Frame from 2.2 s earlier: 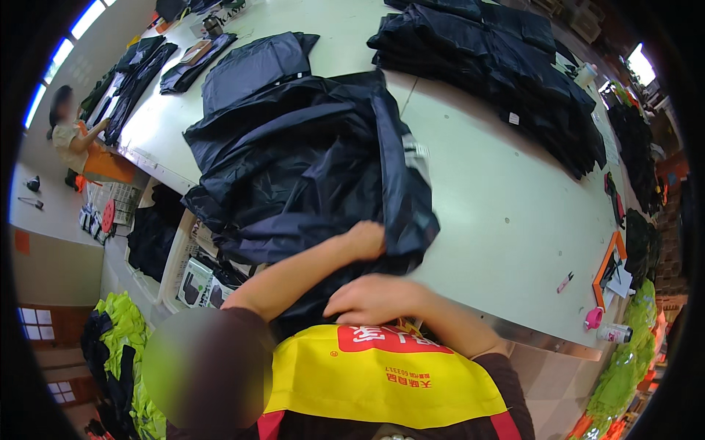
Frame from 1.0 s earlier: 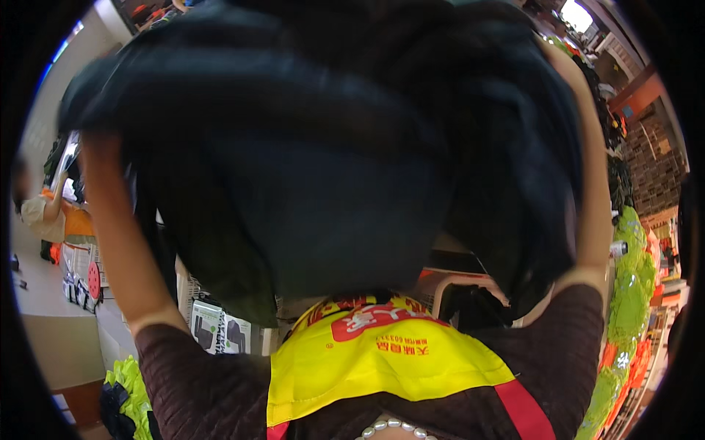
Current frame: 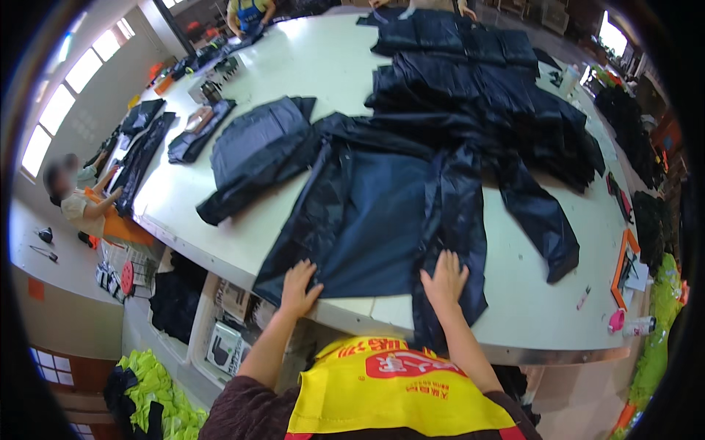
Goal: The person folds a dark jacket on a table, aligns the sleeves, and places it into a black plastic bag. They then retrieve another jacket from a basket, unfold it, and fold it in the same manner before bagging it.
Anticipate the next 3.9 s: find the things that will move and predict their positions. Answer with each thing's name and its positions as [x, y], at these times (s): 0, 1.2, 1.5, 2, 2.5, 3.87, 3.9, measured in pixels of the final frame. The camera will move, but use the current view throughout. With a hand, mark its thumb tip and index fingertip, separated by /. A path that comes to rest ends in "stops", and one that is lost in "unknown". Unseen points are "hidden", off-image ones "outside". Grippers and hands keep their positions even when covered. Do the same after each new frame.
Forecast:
dark navy zip jacket: [380, 214] [399, 214] [405, 229] [409, 232] [394, 214] [396, 243] [395, 243]
left hand: [319, 287]/[314, 266] [407, 245]/[408, 236] [389, 265]/[390, 252] [391, 263]/[392, 251] [447, 275]/[450, 276] [446, 295]/[432, 292] [443, 303]/[429, 303]
right hand: [425, 270]/[446, 251] [453, 227]/[465, 231] [505, 215]/[491, 219] [486, 302]/[496, 304] [443, 294]/[449, 302] [448, 302]/[447, 294] [447, 302]/[447, 293]

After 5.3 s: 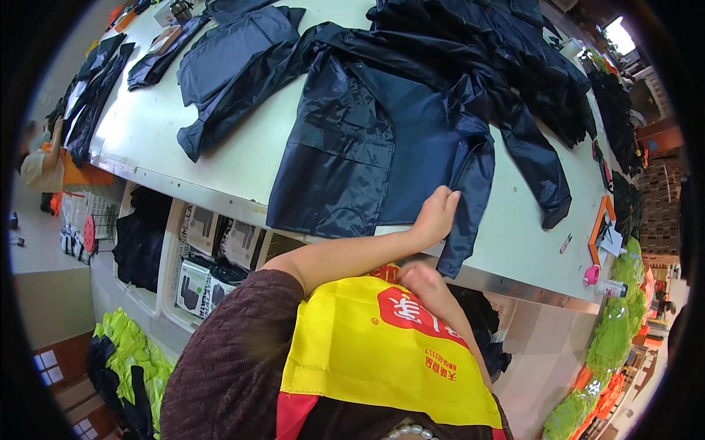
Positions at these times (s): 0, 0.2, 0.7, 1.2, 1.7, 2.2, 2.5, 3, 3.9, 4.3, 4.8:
dark navy zip jacket: [397, 143] [396, 140] [393, 143] [389, 135] [396, 133] [403, 133] [407, 136] [407, 135] [408, 139] [411, 136] [417, 145]
left hand: [457, 194]/[450, 201] [471, 199]/[461, 200] [403, 201]/[396, 193] [363, 240]/[367, 228] [381, 241]/[381, 261] [405, 199]/[407, 204] [412, 193]/[415, 199] [417, 196]/[422, 202] [423, 212]/[423, 224] [414, 210]/[418, 216] [376, 235]/[371, 232]
right hand: [404, 274]/[401, 274] [457, 240]/[455, 235] [411, 220]/[406, 227] [393, 207]/[386, 208] [406, 189]/[399, 186] [420, 204]/[415, 201] [434, 211]/[434, 211] [436, 207]/[437, 206] [432, 205]/[433, 208] [427, 228]/[430, 211] [445, 121]/[440, 116]

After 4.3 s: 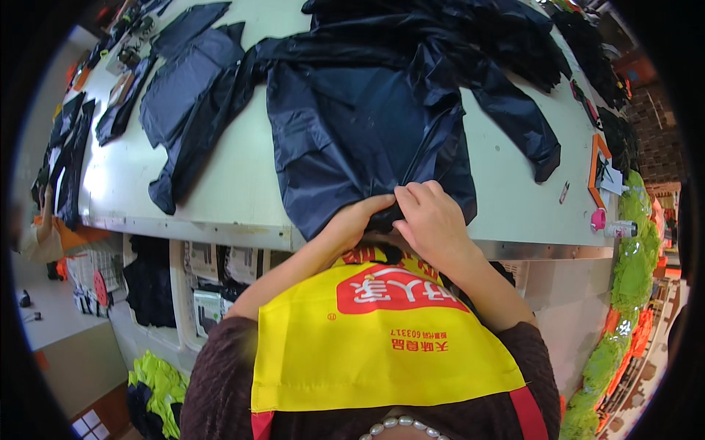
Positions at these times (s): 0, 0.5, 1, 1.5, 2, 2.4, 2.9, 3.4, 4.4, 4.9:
dark navy zip jacket: [366, 123] [378, 130] [316, 127] [326, 143] [321, 154] [339, 151] [336, 174] [328, 176] [345, 169] [333, 165]
left hand: [389, 197]/[396, 202] [357, 231]/[353, 228] [206, 187]/[204, 184] [227, 179]/[220, 183] [209, 194]/[211, 191] [193, 206]/[190, 204] [212, 186]/[214, 198] [227, 183]/[225, 195] [211, 188]/[201, 193] [199, 119]/[197, 132]
right hand: [403, 215]/[402, 197] [402, 97]/[396, 93] [492, 156]/[501, 138] [466, 302]/[468, 299] [379, 103]/[397, 95] [527, 96]/[518, 86] [420, 124]/[415, 104] [321, 207]/[325, 204] [464, 155]/[468, 157] [420, 115]/[423, 99]

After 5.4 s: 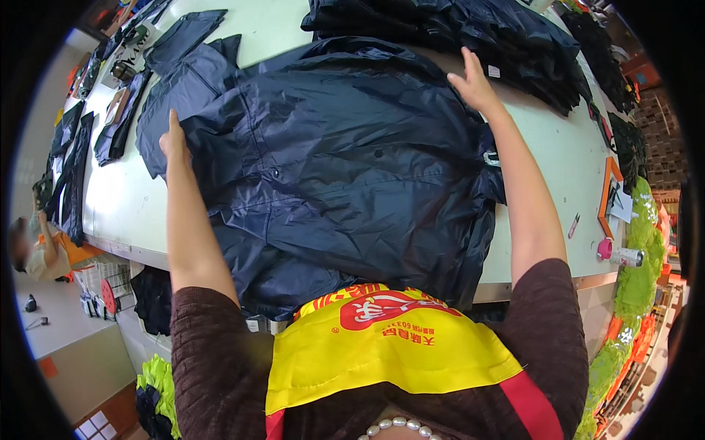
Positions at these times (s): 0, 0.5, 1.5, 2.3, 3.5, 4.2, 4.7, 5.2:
dark navy zip jacket: [344, 176] [362, 186] [360, 191] [316, 190] [319, 186] [363, 199] [356, 202] [253, 245]
left hand: [173, 112]/[178, 133] [363, 204]/[361, 175] [391, 180]/[380, 174] [215, 209]/[216, 201] [221, 191]/[216, 196] [248, 204]/[248, 196] [453, 256]/[442, 229] [127, 319]/[122, 301]
right hand: [449, 72]/[462, 50] [457, 178]/[460, 173] [471, 181]/[479, 179] [304, 192]/[302, 181] [315, 184]/[319, 177] [517, 221]/[527, 215] [461, 218]/[451, 203] [427, 181]/[411, 134]

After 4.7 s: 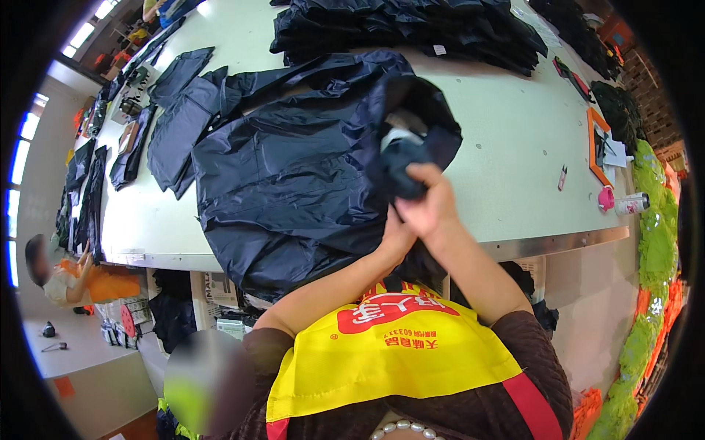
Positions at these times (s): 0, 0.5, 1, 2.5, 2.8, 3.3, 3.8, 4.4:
dark navy zip jacket: [319, 176] [241, 234] [159, 281] [356, 161] [376, 152] [383, 149] [366, 143] [362, 130]
left hand: [423, 211]/[411, 192] [130, 300]/[128, 288] [29, 208]/[25, 208] [258, 71]/[249, 65] [262, 91]/[247, 97] [247, 131]/[240, 138] [270, 86]/[258, 98] [252, 108]/[239, 106]
right hand: [413, 167]/[405, 159] [389, 153]/[359, 112] [313, 311]/[325, 287] [497, 129]/[495, 127] [545, 142]/[534, 148] [522, 128]/[534, 129] [500, 112]/[512, 102] [500, 106]/[508, 93]

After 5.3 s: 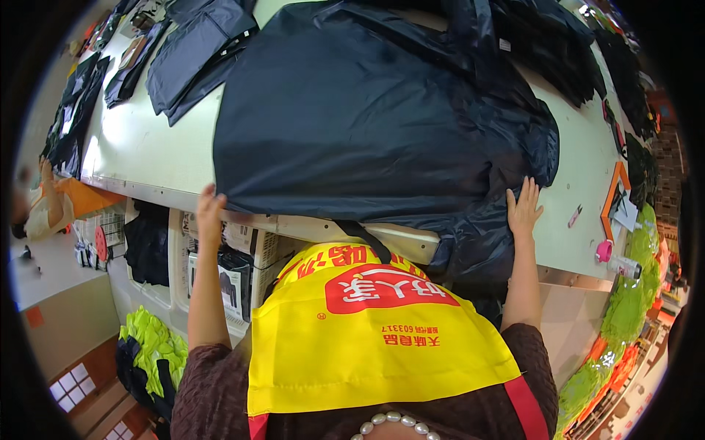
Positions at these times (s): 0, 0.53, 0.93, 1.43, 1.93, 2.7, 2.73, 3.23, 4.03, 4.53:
dark navy zip jacket: [380, 126] [398, 142] [394, 147] [399, 150] [396, 156] [359, 139] [357, 139] [369, 141] [361, 141] [354, 137]
left hand: [219, 191]/[218, 179] [291, 191]/[275, 162] [293, 185]/[276, 152] [383, 219]/[394, 199] [414, 267]/[437, 248] [239, 176]/[224, 155] [235, 169]/[219, 150] [220, 198]/[227, 186] [213, 197]/[220, 188] [226, 204]/[228, 191]
right hand: [509, 192]/[528, 180] [470, 204]/[493, 191] [444, 155]/[466, 137] [489, 249]/[479, 248] [464, 285]/[467, 270] [418, 245]/[410, 228] [416, 244]/[408, 229] [409, 259]/[408, 238] [435, 213]/[449, 188] [415, 224]/[430, 194]

